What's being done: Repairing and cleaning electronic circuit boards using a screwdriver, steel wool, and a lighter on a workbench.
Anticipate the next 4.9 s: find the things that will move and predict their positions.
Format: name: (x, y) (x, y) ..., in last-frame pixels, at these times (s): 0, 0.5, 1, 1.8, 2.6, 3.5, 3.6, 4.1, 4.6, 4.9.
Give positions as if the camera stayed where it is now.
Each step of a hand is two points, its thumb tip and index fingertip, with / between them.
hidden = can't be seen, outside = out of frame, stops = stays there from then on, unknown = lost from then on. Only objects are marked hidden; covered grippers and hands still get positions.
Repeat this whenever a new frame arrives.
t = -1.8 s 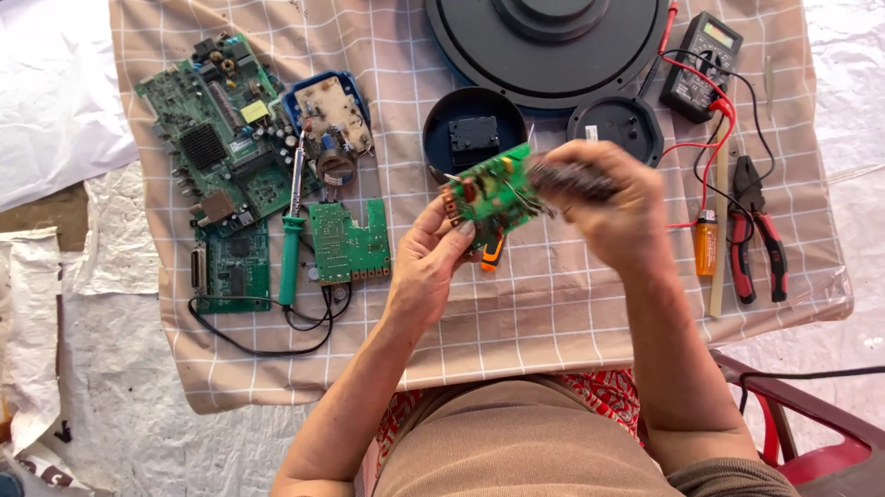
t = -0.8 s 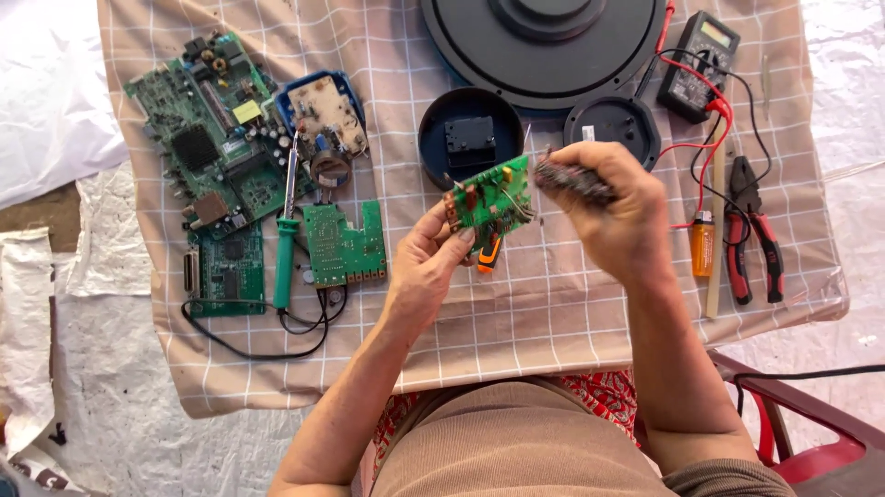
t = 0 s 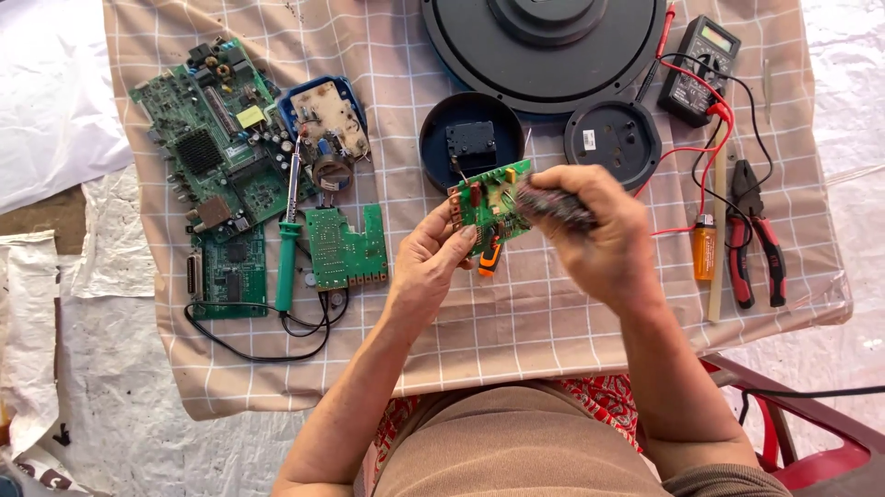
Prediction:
green circuit board with wires: (492, 204) (489, 221) (494, 226) (492, 214) (489, 212) (488, 215) (490, 214) (495, 212) (431, 218) (446, 228)
dark speckled scouring pad: (555, 206) (514, 223) (517, 211) (515, 221) (513, 220) (546, 214) (524, 215) (573, 193) (533, 237) (510, 247)
left hand: (473, 228)/(467, 192) (493, 241)/(487, 200) (467, 218)/(474, 195) (497, 229)/(492, 190) (486, 220)/(485, 192) (472, 217)/(471, 186) (481, 226)/(482, 191) (467, 217)/(468, 188) (429, 185)/(497, 164) (445, 195)/(515, 188)
right hand: (525, 211)/(531, 181) (507, 225)/(494, 204) (501, 220)/(500, 191) (501, 222)/(495, 200) (501, 223)/(495, 198) (529, 218)/(528, 192) (511, 216)/(510, 194) (550, 194)/(558, 170) (507, 243)/(514, 215) (488, 245)/(485, 222)

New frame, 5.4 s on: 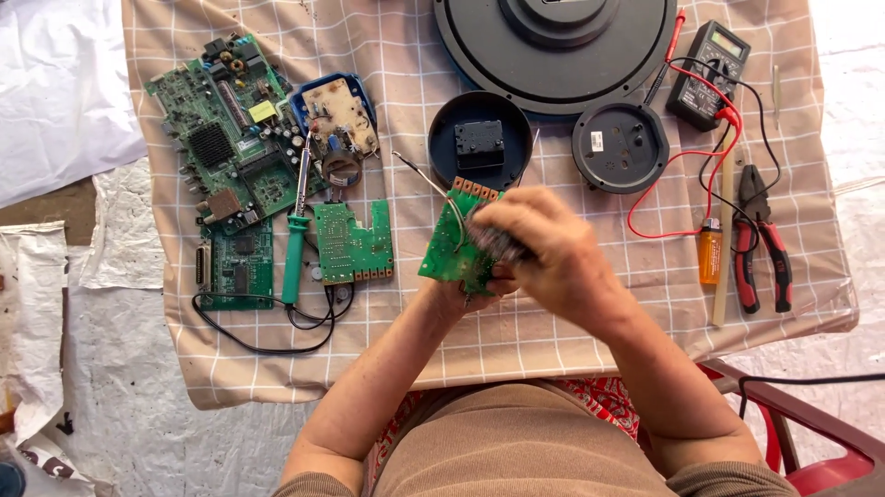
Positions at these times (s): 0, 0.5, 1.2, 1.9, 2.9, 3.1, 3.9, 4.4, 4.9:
green circuit board with wires: (462, 237) (474, 235) (470, 248) (530, 239) (434, 256) (423, 239) stops
notched green circuit board: (354, 243) (354, 243) (354, 243) (354, 243) (354, 243) (348, 243) (349, 274) (500, 232) (501, 209)
dark speckled scouring pad: (498, 240) (576, 200) (544, 224) (749, 223) (726, 304) (686, 308) (479, 264) (593, 219) (604, 214)
left hand: (468, 198)/(530, 218) (464, 210)/(512, 237) (470, 218)/(518, 247) (499, 205)/(510, 199) (409, 250)/(383, 222) (347, 248)/(319, 225) (348, 272)/(342, 261) (499, 248)/(496, 215) (430, 197)/(474, 168)
right hand: (502, 240)/(479, 219) (535, 208)/(556, 179) (508, 230)/(512, 205) (707, 231)/(746, 207) (675, 279)/(701, 253) (649, 282)/(673, 254) (496, 256)/(509, 222) (560, 234)/(569, 208) (551, 223)/(574, 196)

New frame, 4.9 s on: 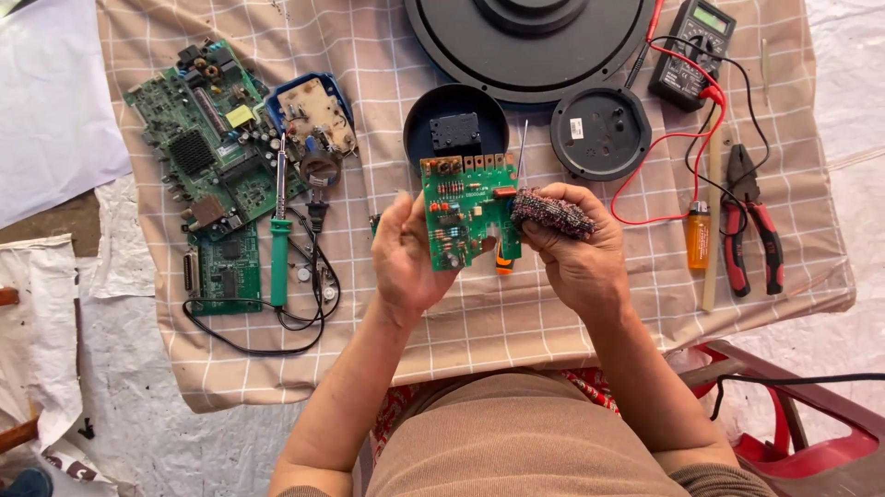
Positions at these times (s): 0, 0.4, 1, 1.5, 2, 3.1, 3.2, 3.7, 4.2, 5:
notched green circuit board: (470, 210) (466, 165) (458, 165) stops
dark speckled scouring pad: (552, 214) (552, 212) (454, 173) (531, 181) (500, 185) stops
orange and black screwdriver: (506, 248) (506, 248) (506, 248) (506, 248) (506, 224) (572, 196) (577, 197) (571, 201) (556, 191) (558, 170)
left hand: (402, 201)/(444, 169) (421, 156)/(458, 151) (421, 164)/(456, 161) (412, 161)/(448, 154) (409, 161)/(449, 154) (414, 164)/(455, 151) stops
right hand: (523, 220)/(545, 191) (527, 217)/(548, 191) (488, 195)/(482, 170) (565, 203)/(560, 175) (521, 248)/(494, 238) (581, 200)/(600, 191) (585, 202)/(602, 193) (576, 206)/(595, 194) (561, 197)/(579, 187) (570, 164)/(577, 157)

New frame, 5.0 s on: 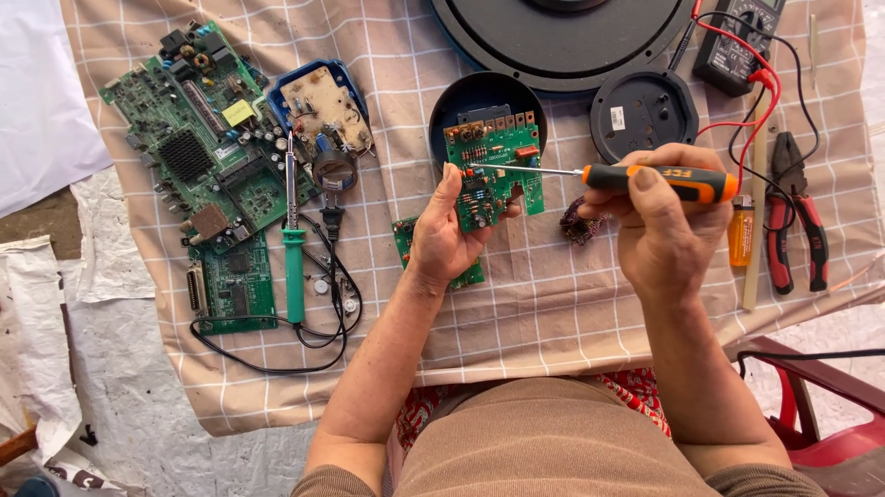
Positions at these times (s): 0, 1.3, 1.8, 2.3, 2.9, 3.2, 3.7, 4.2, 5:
orange and black screwdriver: (629, 179) (691, 173) (636, 166) (625, 172) (631, 177) (641, 185) (649, 195) (654, 206) (651, 228)
right hand: (641, 171)/(647, 162) (714, 169)/(713, 158) (653, 154)/(655, 154) (641, 167)/(644, 159) (641, 173)/(645, 164) (656, 187)/(671, 174) (660, 190)/(668, 178) (659, 207)/(674, 194) (650, 231)/(675, 222)

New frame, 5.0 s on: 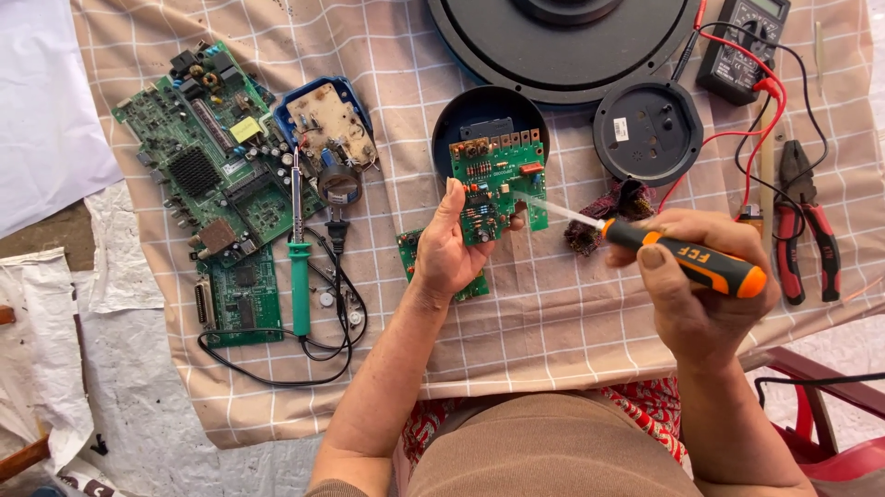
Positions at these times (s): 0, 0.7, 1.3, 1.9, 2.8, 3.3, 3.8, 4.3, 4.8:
orange and black screwdriver: (651, 246) (666, 245) (634, 261) (621, 278) (612, 276) (624, 283) (619, 277) (613, 275) (663, 271)
right hand: (651, 247)/(676, 239) (670, 244)/(682, 232) (630, 268)/(657, 252) (611, 286)/(640, 265) (602, 284)/(629, 263) (616, 289)/(644, 271) (616, 282)/(638, 266) (610, 281)/(630, 264) (657, 267)/(689, 259)

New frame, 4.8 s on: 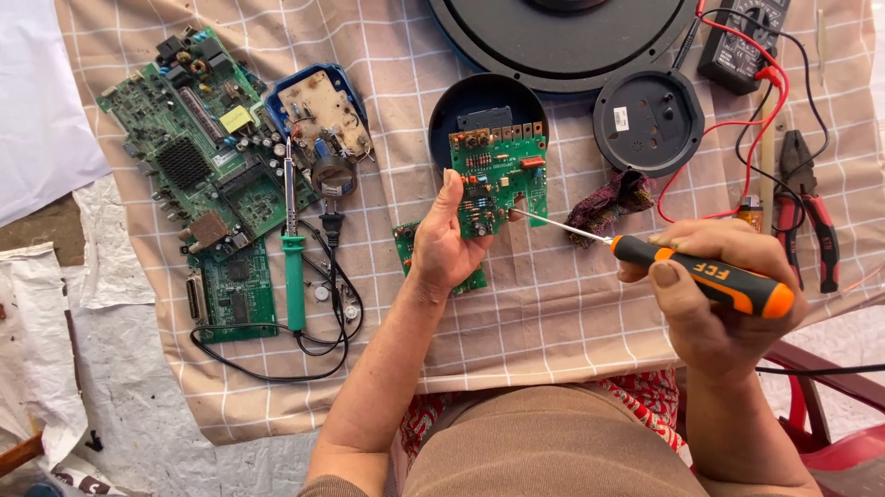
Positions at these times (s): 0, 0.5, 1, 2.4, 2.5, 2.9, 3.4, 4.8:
orange and black screwdriver: (665, 264) (646, 270) (634, 273) (689, 241) (682, 243) (680, 246) (679, 234) (684, 210)
right hand: (660, 259)/(693, 250) (639, 270)/(664, 256) (629, 275)/(650, 258) (685, 240)/(710, 231) (677, 241)/(705, 233) (679, 241)/(703, 233) (676, 231)/(701, 226) (686, 207)/(714, 200)

